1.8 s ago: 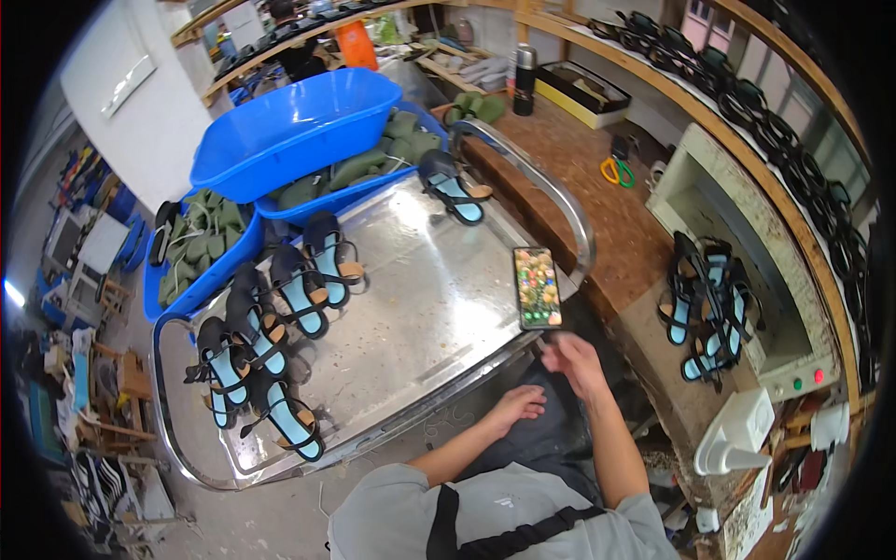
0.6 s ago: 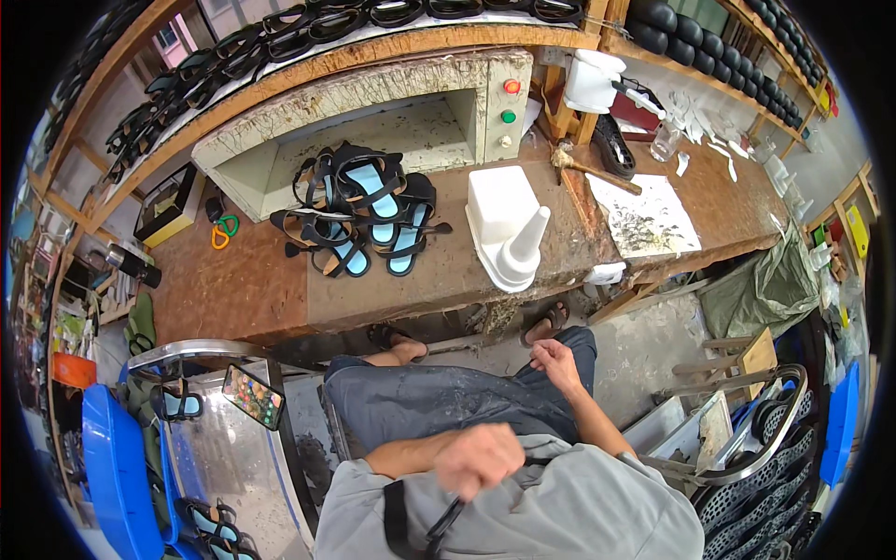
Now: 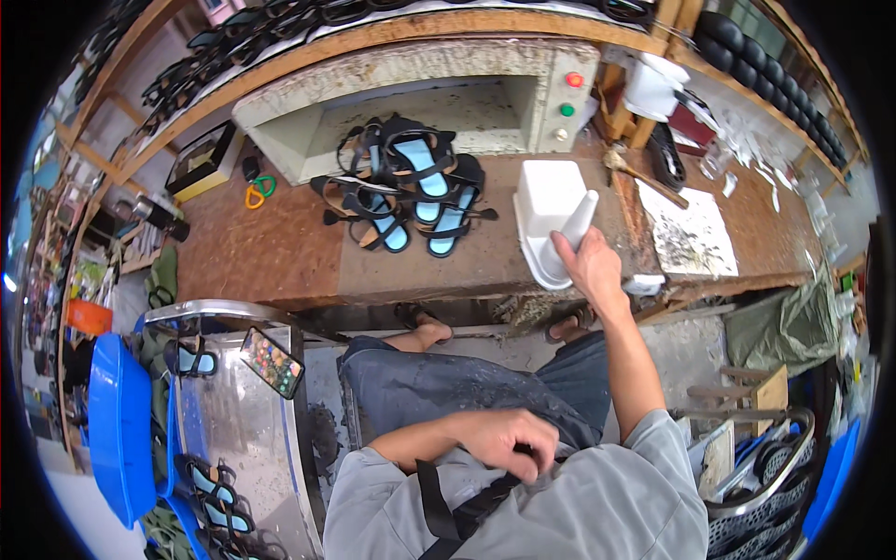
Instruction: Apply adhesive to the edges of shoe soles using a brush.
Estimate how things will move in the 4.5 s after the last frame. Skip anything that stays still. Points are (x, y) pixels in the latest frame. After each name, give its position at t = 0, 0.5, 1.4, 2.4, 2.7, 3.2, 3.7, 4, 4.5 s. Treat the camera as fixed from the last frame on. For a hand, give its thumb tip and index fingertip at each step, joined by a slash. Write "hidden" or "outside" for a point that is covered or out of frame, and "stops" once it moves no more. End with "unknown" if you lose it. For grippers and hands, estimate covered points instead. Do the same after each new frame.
white cone-shaped glue pot cap: (570, 235) (661, 182) (612, 218) stops
black strap sandal with white underside: (350, 199) (373, 185) (457, 327) (472, 368) (452, 368) (483, 376) (481, 381) (495, 376) (476, 348)
left hand: (532, 484)/(533, 467) (404, 178)/(403, 166) (371, 310)/(386, 307) (362, 394)/(383, 362) (450, 363)/(453, 369) (453, 422)/(458, 395) (478, 368)/(499, 355) (477, 364)/(501, 363) (441, 336)/(467, 325)
right hand: (558, 237)/(585, 239) (649, 184)/(652, 188) (466, 391)/(482, 303) (492, 368)/(483, 353) (480, 382)/(482, 358) (477, 304)/(480, 319) (476, 307)/(475, 325) (476, 314)/(477, 316) (586, 294)/(592, 263)

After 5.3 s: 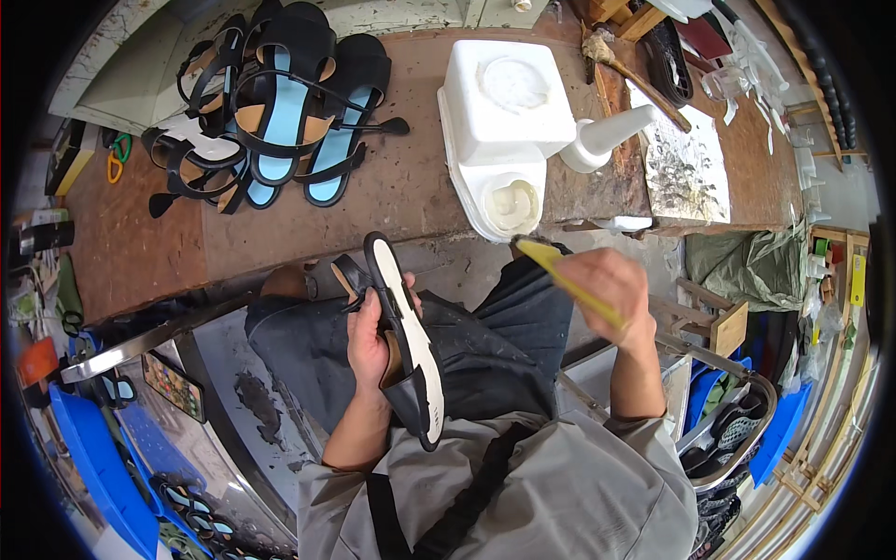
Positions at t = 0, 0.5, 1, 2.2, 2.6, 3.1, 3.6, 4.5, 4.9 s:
black strap sandal with white underside: (403, 340) (410, 340) (405, 338) (402, 349) (399, 349) (401, 357) (408, 359) (401, 354) (403, 353)
yellow glue brush: (568, 281) (565, 201) (610, 229) (581, 237) (572, 231) (575, 222) (592, 241) (592, 141) (595, 231)
left hand: (369, 293)/(397, 275) (377, 292)/(400, 271) (370, 291)/(396, 270) (363, 301)/(390, 278) (360, 300)/(390, 278) (354, 311)/(388, 275) (364, 312)/(399, 282) stops
right hand: (566, 277)/(562, 254) (554, 196)/(554, 186) (617, 233)/(607, 200) (567, 239)/(571, 218) (561, 232)/(559, 218) (575, 219)/(563, 199) (586, 239)/(580, 222) (590, 134)/(591, 116) (594, 229)/(588, 207)

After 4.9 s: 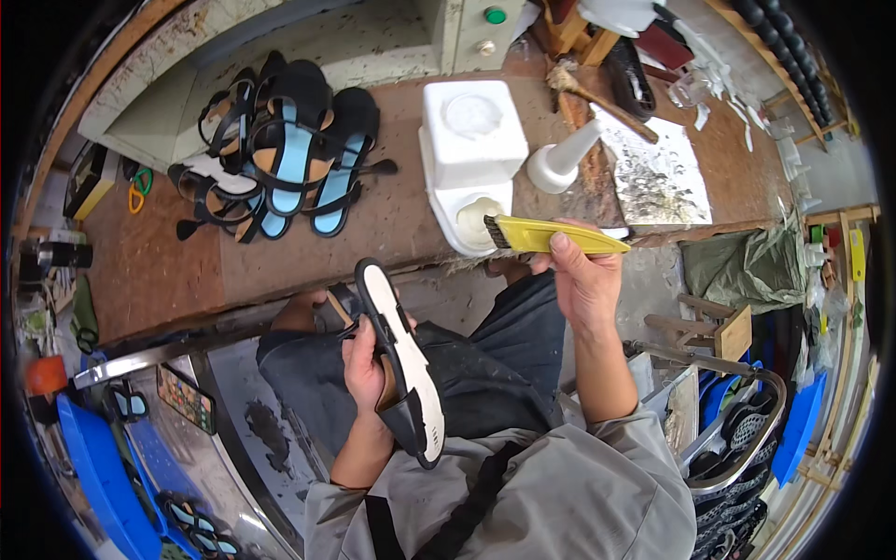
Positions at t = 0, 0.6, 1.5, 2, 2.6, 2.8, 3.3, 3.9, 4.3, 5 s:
black strap sandal with white underside: (399, 361) (394, 348) (412, 415) (414, 446) (426, 442) (432, 428) (389, 366) (377, 331) (395, 374) (382, 412)
yellow glue brush: (556, 237) (525, 238) (496, 394) (520, 437) (537, 403) (535, 409) (550, 239) (525, 241) (490, 360) (503, 445)
left hand: (362, 320)/(392, 298) (357, 309)/(389, 298) (366, 384)/(404, 342) (377, 417)/(414, 375) (396, 414)/(417, 366) (399, 405)/(415, 359) (350, 331)/(368, 311) (336, 296)/(359, 285) (345, 330)/(391, 305) (328, 373)/(369, 349)
right hand: (558, 236)/(551, 219) (512, 238)/(511, 231) (485, 403)/(489, 377) (515, 445)/(514, 423) (535, 415)/(536, 390) (543, 415)/(544, 388) (545, 243)/(540, 234) (521, 238)/(520, 234) (486, 370)/(486, 347) (499, 455)/(504, 437)

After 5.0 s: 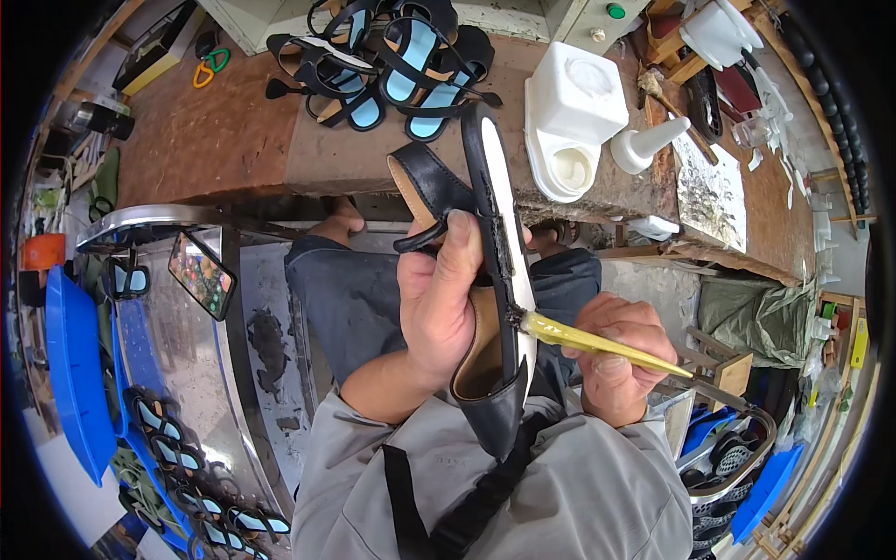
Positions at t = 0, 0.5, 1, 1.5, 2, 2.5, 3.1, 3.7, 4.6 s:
black strap sandal with white underside: (494, 277) (497, 277) (504, 277) (509, 276) (510, 284) (479, 264) (489, 145) (431, 194) (461, 184)
yellow glue brush: (599, 344) (605, 376) (622, 365) (624, 387) (627, 327) (616, 316) (591, 277) (604, 250) (630, 209)
left hand: (454, 215)/(497, 208) (469, 211)/(498, 191) (479, 231)/(499, 183) (484, 236)/(498, 190) (476, 242)/(496, 202) (436, 211)/(485, 191) (374, 196)/(314, 158) (458, 281)/(453, 261) (480, 273)/(490, 250)
right hand: (591, 357)/(605, 333) (597, 385)/(599, 367) (621, 379)/(621, 355) (619, 397)/(623, 379) (619, 342)/(628, 317) (611, 330)/(614, 296) (582, 239)/(573, 245) (612, 218)/(587, 231) (626, 202)/(620, 200)

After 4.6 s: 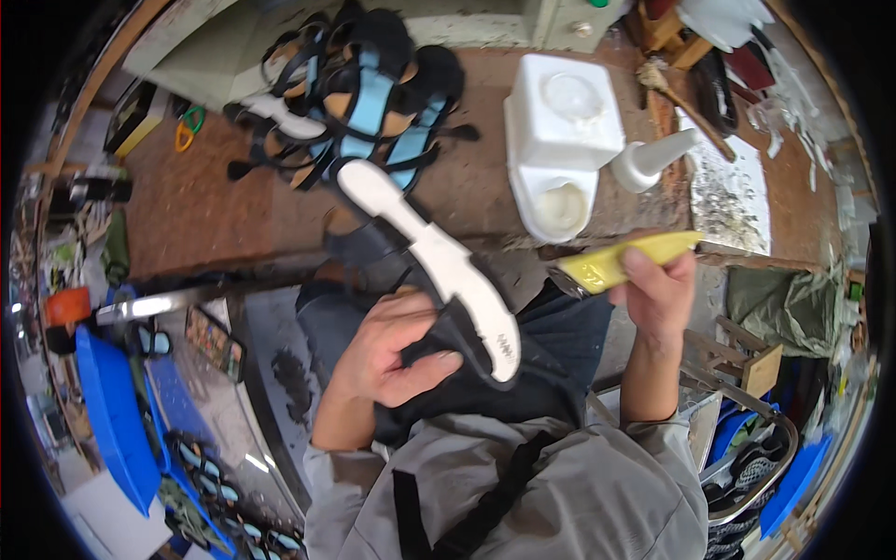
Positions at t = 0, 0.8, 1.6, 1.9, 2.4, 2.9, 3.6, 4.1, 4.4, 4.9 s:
black strap sandal with white underside: (424, 266) (425, 376) (438, 388) (413, 378) (429, 389) (369, 395) (385, 417) (386, 305) (396, 296) (471, 375)
yellow glue brush: (623, 263) (570, 441) (585, 493) (581, 399) (579, 388) (572, 478) (573, 339) (575, 352) (579, 347) (606, 372)
left hand: (451, 362)/(461, 335) (447, 458)/(429, 447) (446, 456)/(435, 446) (440, 466)/(439, 446) (448, 491)/(427, 472) (379, 472)/(390, 424) (299, 409)/(322, 419) (363, 385)/(315, 323) (369, 378)/(326, 307) (433, 407)/(458, 341)
right hand: (617, 256)/(612, 251) (550, 451)/(561, 428) (574, 501)/(578, 481) (572, 410)/(573, 394) (576, 405)/(575, 374) (567, 486)/(564, 476) (561, 303)/(534, 308) (564, 302)/(563, 319) (566, 303)/(558, 319) (607, 378)/(607, 345)

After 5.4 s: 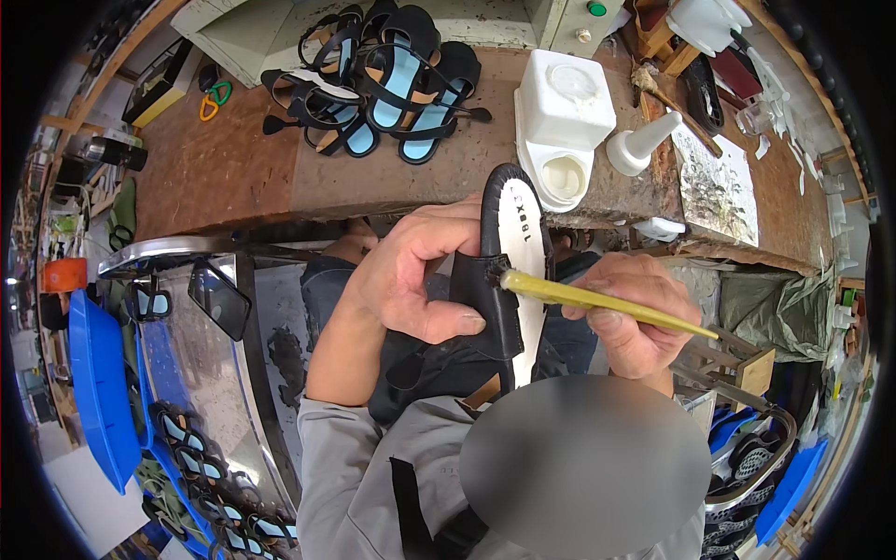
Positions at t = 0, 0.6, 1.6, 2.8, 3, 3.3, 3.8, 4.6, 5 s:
black strap sandal with white underside: (507, 280) (507, 297) (519, 305) (507, 299) (511, 301) (508, 314) (455, 275) (488, 214) (503, 264)
yellow glue brush: (605, 302) (606, 367) (640, 346) (616, 368) (632, 354) (639, 287) (622, 203) (620, 231) (598, 282)
left hand: (482, 329)/(467, 271) (481, 324)/(493, 273) (490, 358)/(497, 308) (481, 336)/(485, 288) (488, 348)/(489, 299) (484, 365)/(481, 315) (430, 317)/(454, 226) (477, 242)/(477, 178) (488, 261)/(479, 195)
right hand: (583, 310)/(592, 285) (583, 375)/(595, 352) (635, 365)/(633, 333) (601, 394)/(611, 359) (621, 381)/(624, 345) (630, 299)/(627, 270) (616, 200)/(611, 197) (614, 224)/(609, 216) (587, 294)/(595, 270)

